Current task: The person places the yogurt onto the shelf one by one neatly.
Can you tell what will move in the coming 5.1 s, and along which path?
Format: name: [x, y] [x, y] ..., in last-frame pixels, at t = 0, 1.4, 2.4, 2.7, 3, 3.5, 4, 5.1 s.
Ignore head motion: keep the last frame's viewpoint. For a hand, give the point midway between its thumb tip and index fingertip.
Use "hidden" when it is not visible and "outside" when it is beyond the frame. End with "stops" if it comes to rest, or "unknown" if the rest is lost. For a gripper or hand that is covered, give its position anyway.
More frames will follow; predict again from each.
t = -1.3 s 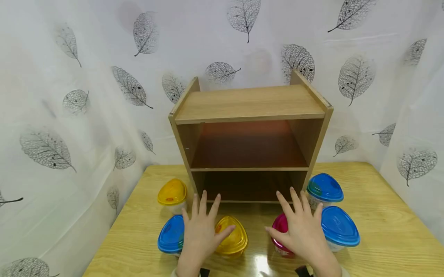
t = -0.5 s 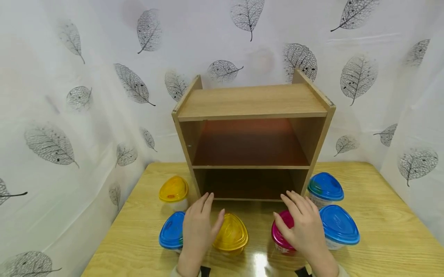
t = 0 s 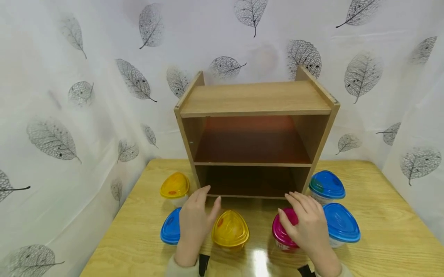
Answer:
left hand: [215, 194] [192, 144] [194, 148] [194, 149] [195, 151] [196, 151] [194, 150] [196, 169]
right hand: [282, 205] [290, 206] [320, 193] [331, 180] [332, 172] [330, 181] [324, 186] [323, 176]

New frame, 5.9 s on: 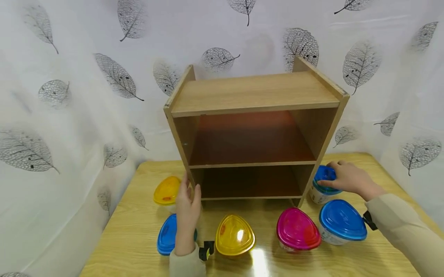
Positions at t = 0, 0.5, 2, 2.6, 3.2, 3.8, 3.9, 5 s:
right hand: [323, 176] [325, 177] [332, 174] [326, 175] [326, 176] [323, 174] stops

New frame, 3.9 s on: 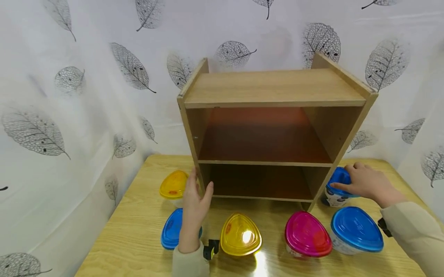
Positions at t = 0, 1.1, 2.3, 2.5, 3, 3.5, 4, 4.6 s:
right hand: [337, 179] [340, 177] [345, 179] [343, 179] [342, 176] [341, 178] [342, 176] [352, 179]

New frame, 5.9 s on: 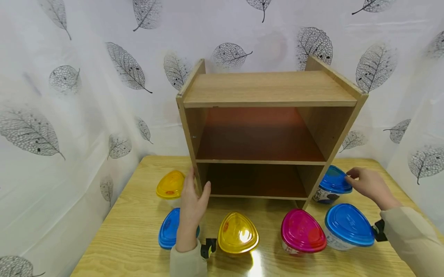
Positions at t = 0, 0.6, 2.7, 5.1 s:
blackberry yogurt cup with blue lid: [333, 185] [332, 185] [372, 174] hidden
right hand: [346, 178] [346, 187] [370, 173] unknown

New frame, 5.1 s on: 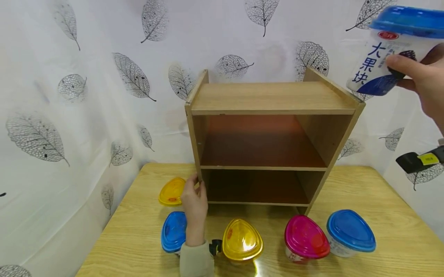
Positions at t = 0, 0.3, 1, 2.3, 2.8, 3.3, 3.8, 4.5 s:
blackberry yogurt cup with blue lid: hidden [373, 52] [304, 60] [240, 59] [236, 63] [235, 67] [232, 70] [232, 70]

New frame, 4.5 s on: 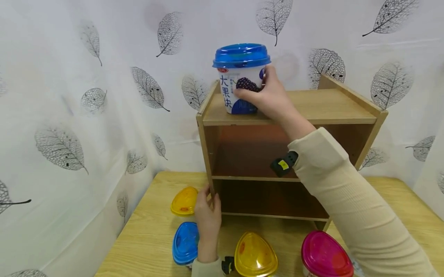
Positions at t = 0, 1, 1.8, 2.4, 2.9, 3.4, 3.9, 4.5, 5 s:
right hand: [246, 77] [246, 76] [258, 73] [276, 79] [286, 89] [302, 102] [312, 121] [312, 145] [319, 157]

